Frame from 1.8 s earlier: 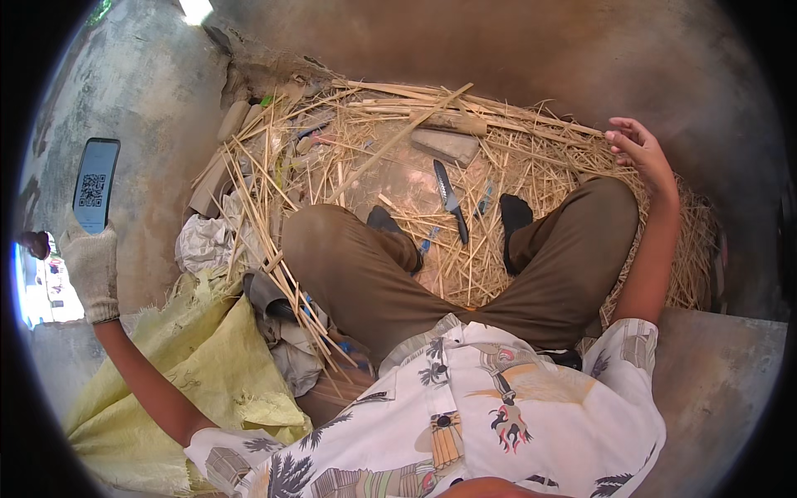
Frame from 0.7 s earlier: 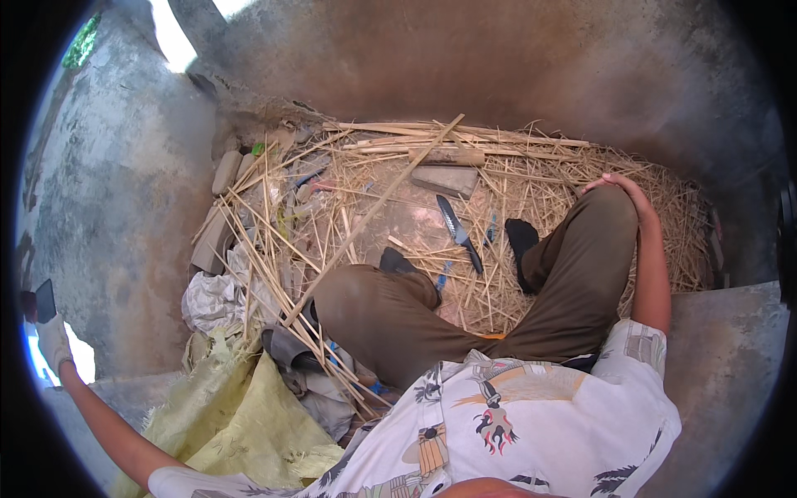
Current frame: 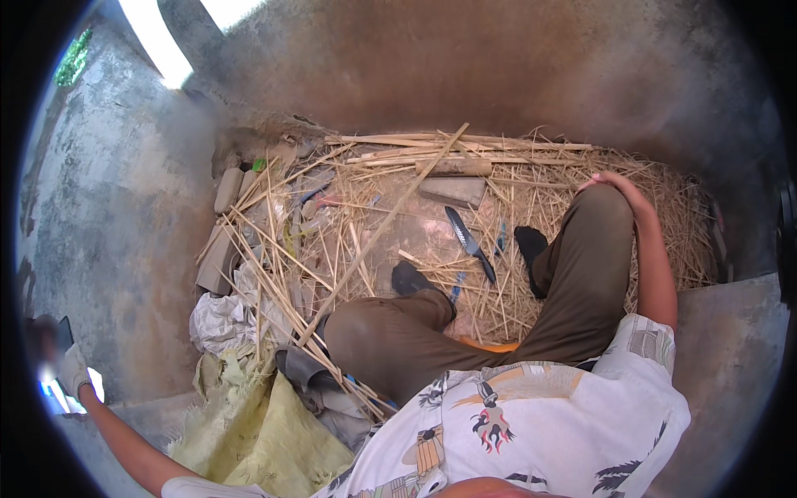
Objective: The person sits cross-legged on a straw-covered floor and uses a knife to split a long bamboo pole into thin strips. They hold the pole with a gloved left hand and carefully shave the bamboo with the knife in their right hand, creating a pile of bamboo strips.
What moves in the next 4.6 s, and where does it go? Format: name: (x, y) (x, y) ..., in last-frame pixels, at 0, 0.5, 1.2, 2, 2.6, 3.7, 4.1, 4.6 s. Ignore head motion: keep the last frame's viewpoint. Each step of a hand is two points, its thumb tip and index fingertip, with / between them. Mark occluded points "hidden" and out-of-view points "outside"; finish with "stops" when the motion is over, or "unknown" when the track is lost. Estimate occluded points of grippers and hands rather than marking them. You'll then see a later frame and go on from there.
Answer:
smartphone: (64, 335) (64, 317) hidden hidden hidden hidden hidden hidden
long bamboo strip: (377, 233) (377, 233) (377, 233) (377, 233) (359, 207) (335, 130) (327, 107) (329, 95)
long machete with a wooden handle: hidden hidden hidden (629, 233) (624, 241) (462, 212) (456, 202) (462, 209)
left hand: (66, 344)/(57, 360) (71, 337)/(62, 357) (80, 319)/(73, 354) (335, 290)/(328, 279) (316, 257)/(304, 251) (328, 111)/(296, 110) (315, 77)/(280, 74) (334, 72)/(300, 59)
right hand: (597, 174)/(586, 188) (586, 173)/(576, 184) (592, 173)/(579, 189) (601, 298)/(601, 303) (598, 279)/(601, 287) (468, 242)/(474, 247) (461, 239)/(467, 247) (462, 242)/(467, 252)

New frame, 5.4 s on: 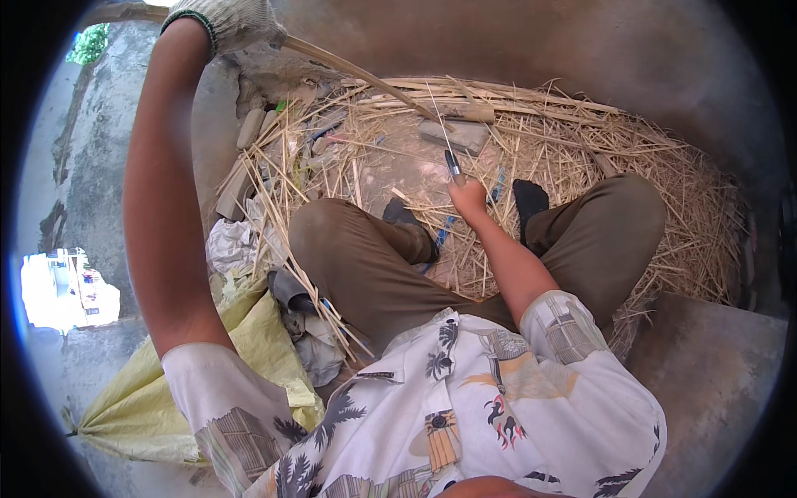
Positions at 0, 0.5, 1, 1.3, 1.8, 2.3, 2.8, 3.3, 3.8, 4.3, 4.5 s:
long bamboo strip: (291, 42) (290, 54) (302, 56) (293, 67) (279, 84) (282, 77) (283, 78) (266, 86) (242, 111) (221, 155) (220, 160)
long machete with a wooden handle: (450, 148) (451, 159) (452, 161) (455, 163) (452, 141) (449, 158) (448, 156) (447, 146) (435, 124) (407, 117) (381, 119)
left hand: (268, 30)/(244, 26) (208, 22)/(153, 43) (291, 27)/(321, 39) (264, 47)/(312, 54) (245, 67)/(300, 69) (249, 60)/(303, 65) (250, 61)/(303, 65) (224, 70)/(285, 70) (168, 128)/(224, 113) (100, 245)/(148, 214) (99, 277)/(140, 246)
right hand: (448, 186)/(457, 194) (448, 193)/(454, 198) (454, 199)/(460, 207) (457, 199)/(462, 207) (451, 186)/(456, 196) (448, 195)/(450, 205) (451, 195)/(455, 203) (446, 189)/(452, 194) (439, 175)/(442, 183) (424, 170)/(429, 174) (416, 167)/(422, 168)

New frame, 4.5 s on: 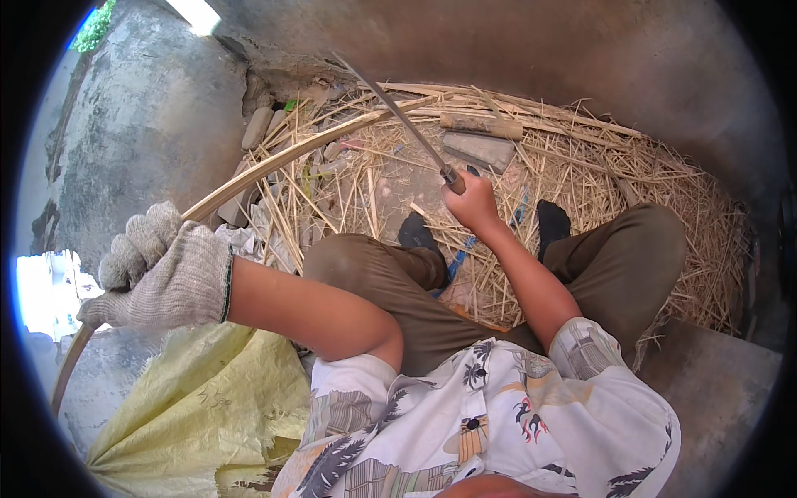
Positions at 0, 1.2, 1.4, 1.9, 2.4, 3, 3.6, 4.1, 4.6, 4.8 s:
long bamboo strip: (237, 186) (242, 217) (244, 207) (240, 233) (244, 210) (237, 216) (253, 232) (258, 242) (262, 242) (250, 232)
long machete with a wooden handle: (412, 129) (429, 120) (422, 115) (423, 107) (392, 102) (381, 110) (426, 97) (446, 98) (437, 108) (412, 113)
left hand: (90, 325)/(136, 292) (113, 420)/(144, 392) (111, 422)/(143, 388) (140, 470)/(165, 437) (136, 448)/(161, 423) (131, 445)/(157, 414) (154, 475)/(173, 447) (141, 462)/(172, 434) (139, 458)/(165, 429) (129, 448)/(157, 419)
right hand: (448, 187)/(453, 187) (443, 182)/(452, 189) (447, 178)/(455, 179) (455, 171)/(461, 176) (452, 162)/(460, 164) (439, 172)/(449, 175) (447, 172)/(453, 180) (467, 164)/(474, 170) (461, 172)/(467, 174) (450, 182)/(455, 182)

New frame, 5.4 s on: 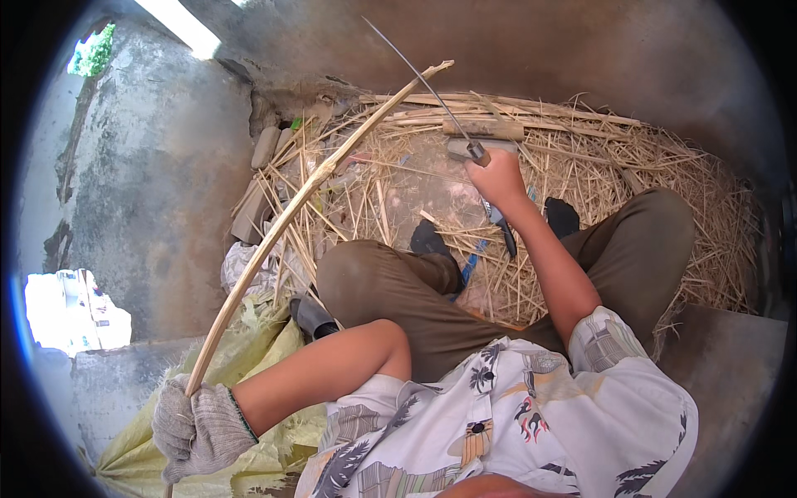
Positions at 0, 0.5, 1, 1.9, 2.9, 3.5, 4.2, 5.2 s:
long bamboo strip: (274, 234) (270, 239) (274, 234) (297, 242) (315, 91) (328, 80) (343, 81) (328, 87)
long machete with a wooden handle: (440, 101) (423, 96) (435, 99) (478, 97) (530, 103) (476, 171) (479, 177) (475, 167)
left hand: (163, 478)/(187, 451) (159, 463)/(186, 442) (158, 465)/(185, 444) (150, 451)/(179, 432) (269, 92)/(341, 103) (254, 87)/(339, 100) (257, 88)/(346, 101) (257, 93)/(334, 104)
right hand: (469, 168)/(478, 173) (455, 198)/(472, 193) (459, 192)/(478, 191) (484, 158)/(490, 171) (520, 165)/(525, 180) (482, 219)/(485, 228) stops

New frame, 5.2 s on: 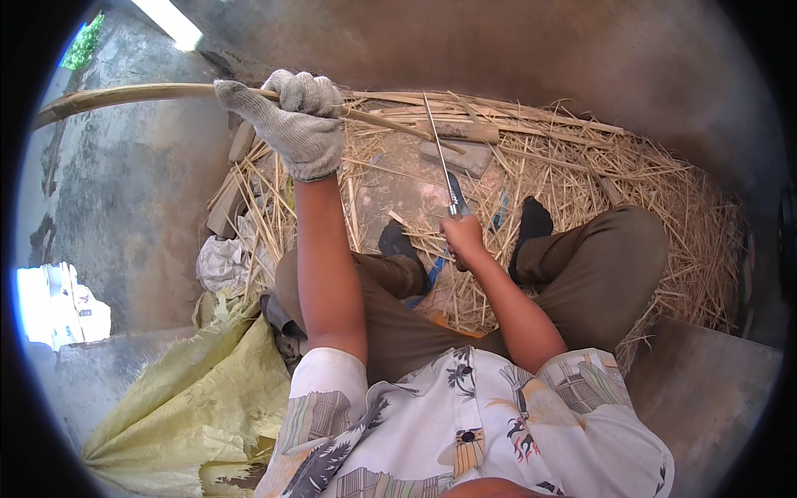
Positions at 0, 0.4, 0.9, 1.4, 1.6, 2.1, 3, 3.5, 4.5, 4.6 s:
long bamboo strip: (280, 97) (271, 107) (274, 105) (262, 113) (271, 103) (273, 104) (278, 98) (276, 100) (282, 89) (282, 87)
long machete with a wooden handle: (445, 171) (439, 145) (444, 171) (456, 153) (474, 136) (446, 171) (458, 144) (445, 175) (478, 121) (487, 121)
left hand: (211, 106)/(286, 113) (207, 116)/(277, 119) (211, 117)/(285, 119) (204, 119)/(269, 125) (213, 106)/(280, 118) (212, 109)/(280, 119) (210, 108)/(290, 111) (216, 107)/(290, 115) (207, 99)/(288, 106) (209, 97)/(290, 104)
right hand: (443, 223)/(449, 229) (441, 212)/(449, 224) (438, 224)/(446, 233) (440, 211)/(446, 219) (448, 207)/(450, 219) (436, 222)/(442, 234) (443, 209)/(450, 223) (436, 223)/(444, 233) (449, 202)/(455, 211) (452, 197)/(458, 207)

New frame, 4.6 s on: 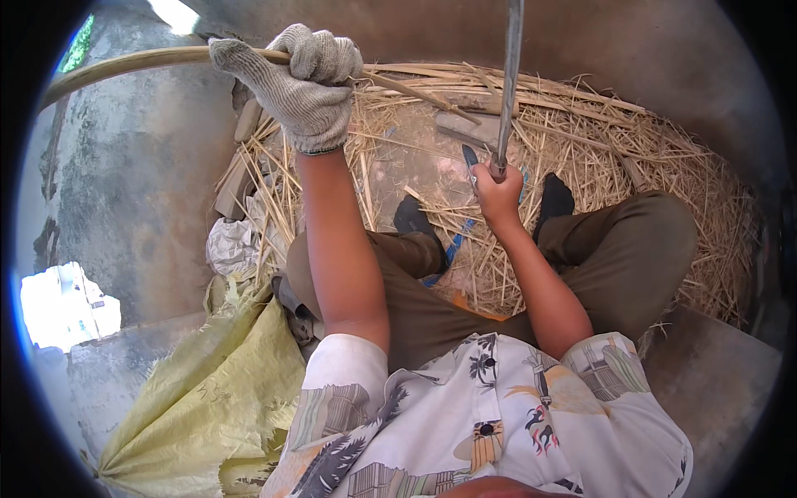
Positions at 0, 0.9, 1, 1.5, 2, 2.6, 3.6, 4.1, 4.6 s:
long bamboo strip: (284, 57) (290, 58) (292, 61) (281, 73) (272, 73) (281, 66) (272, 66) (280, 68) (287, 64)
long machete with a wooden handle: (508, 93) (478, 125) (468, 144) (493, 101) (467, 147) (462, 146) (467, 152) (465, 135) (483, 111)
left hand: (201, 74)/(294, 76) (212, 66)/(305, 77) (215, 64)/(303, 78) (214, 63)/(292, 82) (205, 69)/(280, 82) (206, 56)/(283, 79) (196, 77)/(282, 87) (198, 82)/(288, 88) (193, 79)/(292, 87)
right hand: (472, 173)/(478, 183) (468, 193)/(473, 205) (465, 198)/(470, 209) (469, 175)/(476, 194) (457, 197)/(466, 203) (469, 195)/(475, 209) (457, 199)/(472, 202) (467, 196)/(473, 203) (462, 186)/(469, 194)

